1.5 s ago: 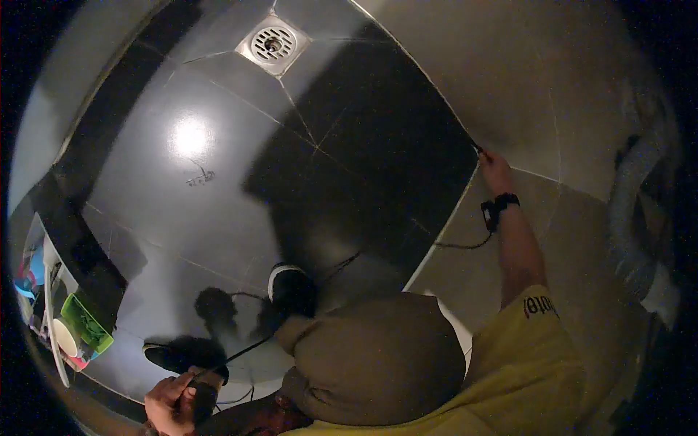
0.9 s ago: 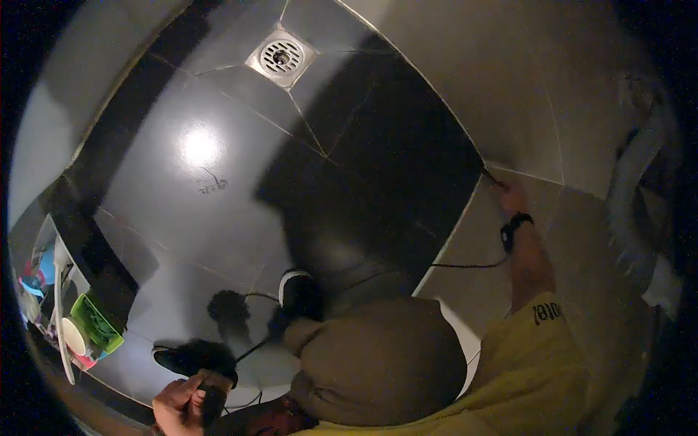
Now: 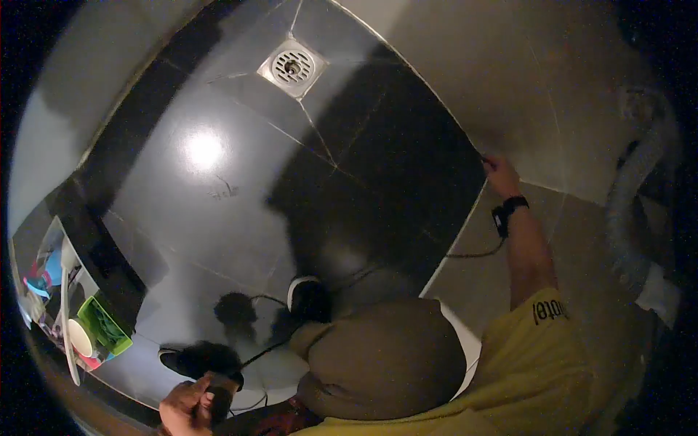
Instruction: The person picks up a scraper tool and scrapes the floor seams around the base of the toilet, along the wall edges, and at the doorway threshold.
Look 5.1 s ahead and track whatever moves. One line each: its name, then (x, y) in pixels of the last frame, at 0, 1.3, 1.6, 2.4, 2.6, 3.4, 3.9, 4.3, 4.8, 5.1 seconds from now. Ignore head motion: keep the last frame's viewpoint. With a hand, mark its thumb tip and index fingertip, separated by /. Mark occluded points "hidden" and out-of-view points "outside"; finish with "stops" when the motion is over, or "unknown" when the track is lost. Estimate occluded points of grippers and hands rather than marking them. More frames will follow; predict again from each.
metal scraper with dark handle: (485, 160) (490, 174) (494, 173) (495, 186) (499, 186) (493, 194) (488, 200) (491, 198) (486, 209) (483, 216)
left hand: (205, 395)/(204, 383) (198, 399)/(205, 393) (206, 395)/(211, 386) (198, 390)/(208, 380) (202, 389)/(211, 380) (195, 401)/(197, 389) (187, 394)/(186, 382) (183, 393)/(187, 386) (181, 387)/(184, 383) (179, 388)/(180, 380)
right hand: (488, 159)/(488, 150) (491, 177)/(491, 169) (497, 182)/(498, 175) (502, 196)/(504, 192) (507, 201)/(508, 196) (495, 210)/(495, 211) (490, 209)/(490, 214) (493, 207)/(492, 215) (493, 214)/(492, 225) (492, 217)/(490, 224)

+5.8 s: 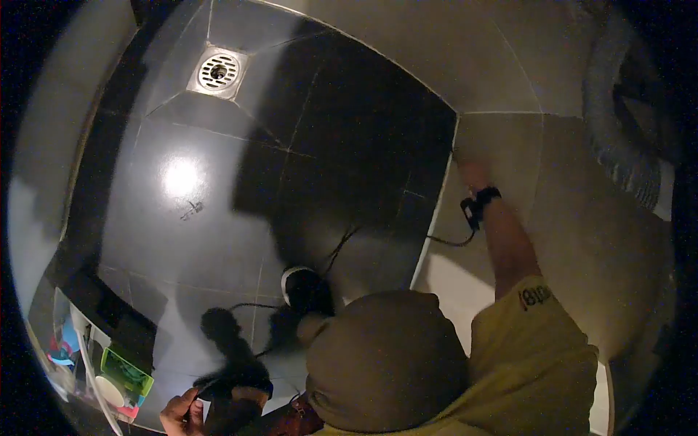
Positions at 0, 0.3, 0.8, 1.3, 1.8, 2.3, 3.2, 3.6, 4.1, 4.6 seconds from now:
metal scraper with dark handle: (457, 160) (461, 153) (460, 148) (450, 163) (450, 172) (448, 178) (463, 148) (465, 143) (464, 153) (464, 141)
left hand: (197, 404)/(199, 397) (204, 407)/(206, 402) (209, 412)/(209, 403) (204, 409)/(205, 402) (202, 416)/(198, 399) (207, 411)/(209, 408) (204, 407)/(205, 404) stops
right hand: (463, 163)/(466, 164) (461, 176)/(462, 175) (460, 162)/(462, 158) (448, 178)/(451, 176) (448, 181)/(453, 179) (444, 195)/(450, 185) (470, 164)/(472, 161) (474, 155)/(478, 160) stops

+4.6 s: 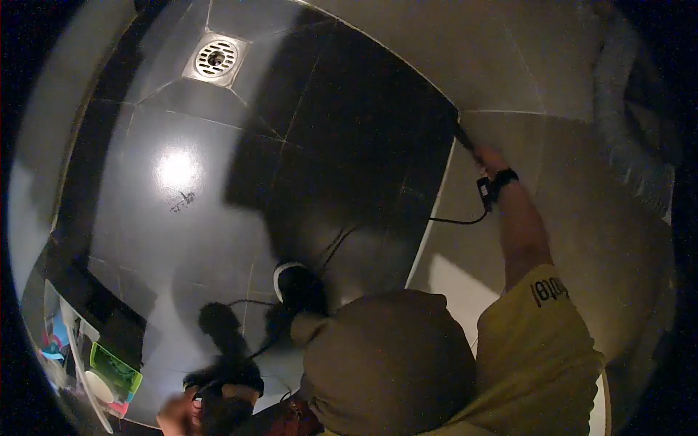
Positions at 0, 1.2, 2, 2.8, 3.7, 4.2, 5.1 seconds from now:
metal scraper with dark handle: (466, 140) (468, 140) (461, 162) (458, 175) (457, 168) (455, 167) (456, 181)
right hand: (474, 153)/(476, 159) (477, 151)/(481, 155) (468, 164)/(472, 171) (472, 182)/(473, 181) (463, 183)/(465, 183) (461, 181)/(463, 186) (465, 198)/(465, 199)

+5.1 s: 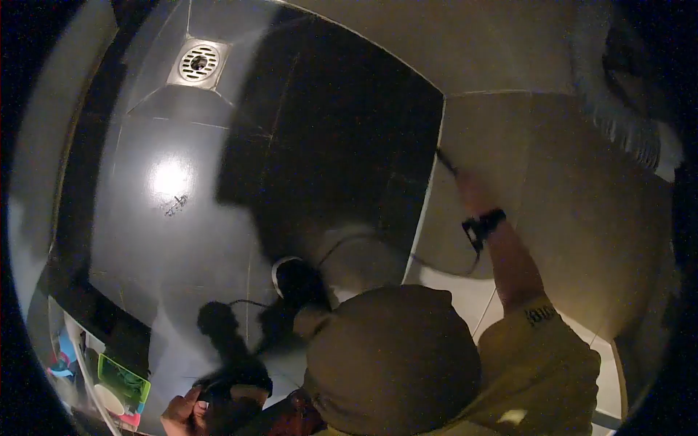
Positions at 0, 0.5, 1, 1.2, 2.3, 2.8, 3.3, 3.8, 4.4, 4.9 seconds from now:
metal scraper with dark handle: (447, 163) (446, 154) (440, 180) (446, 178) (434, 202) (432, 206) (436, 190) (448, 106) (424, 242) (412, 330)
left hand: (199, 403)/(198, 393) (193, 402)/(190, 393) (189, 400)/(187, 396) (188, 404)/(188, 399) (184, 404)/(183, 401) (180, 400)/(176, 390) (182, 399)/(180, 389) (185, 408)/(187, 395) (170, 402)/(173, 385) (196, 424)/(195, 411)
right hand: (457, 180)/(457, 180) (453, 167)/(456, 171) (450, 196)/(450, 200) (455, 203)/(454, 204) (441, 208)/(439, 207) (444, 218)/(442, 217) (443, 194)/(443, 192) (451, 116)/(451, 115) (424, 254)/(421, 248) (411, 334)/(411, 329)

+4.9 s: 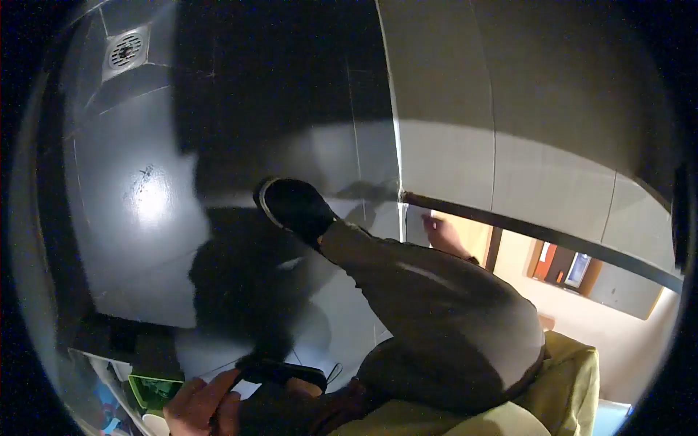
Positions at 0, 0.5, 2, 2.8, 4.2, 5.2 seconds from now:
metal scraper with dark handle: (425, 219) (387, 244) (399, 234) (401, 290) (404, 308) (408, 304)
left hand: (224, 393)/(217, 376) (253, 379)/(251, 362) (379, 339)/(368, 331) (373, 335)/(369, 333) (395, 333)/(379, 332) (391, 323)/(376, 326)
right hand: (426, 222)/(424, 219) (390, 247)/(389, 244) (403, 259)/(403, 252) (403, 311)/(404, 300) (408, 323)/(407, 316) (414, 319)/(410, 312)

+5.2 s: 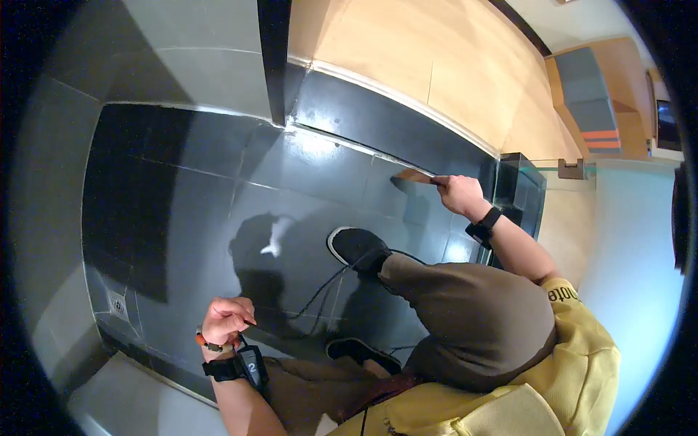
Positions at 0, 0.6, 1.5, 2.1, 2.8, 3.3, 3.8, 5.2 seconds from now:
metal scraper with dark handle: (419, 178) (421, 179) (417, 179) (408, 175) (410, 176) (428, 184) (427, 180) (435, 182)

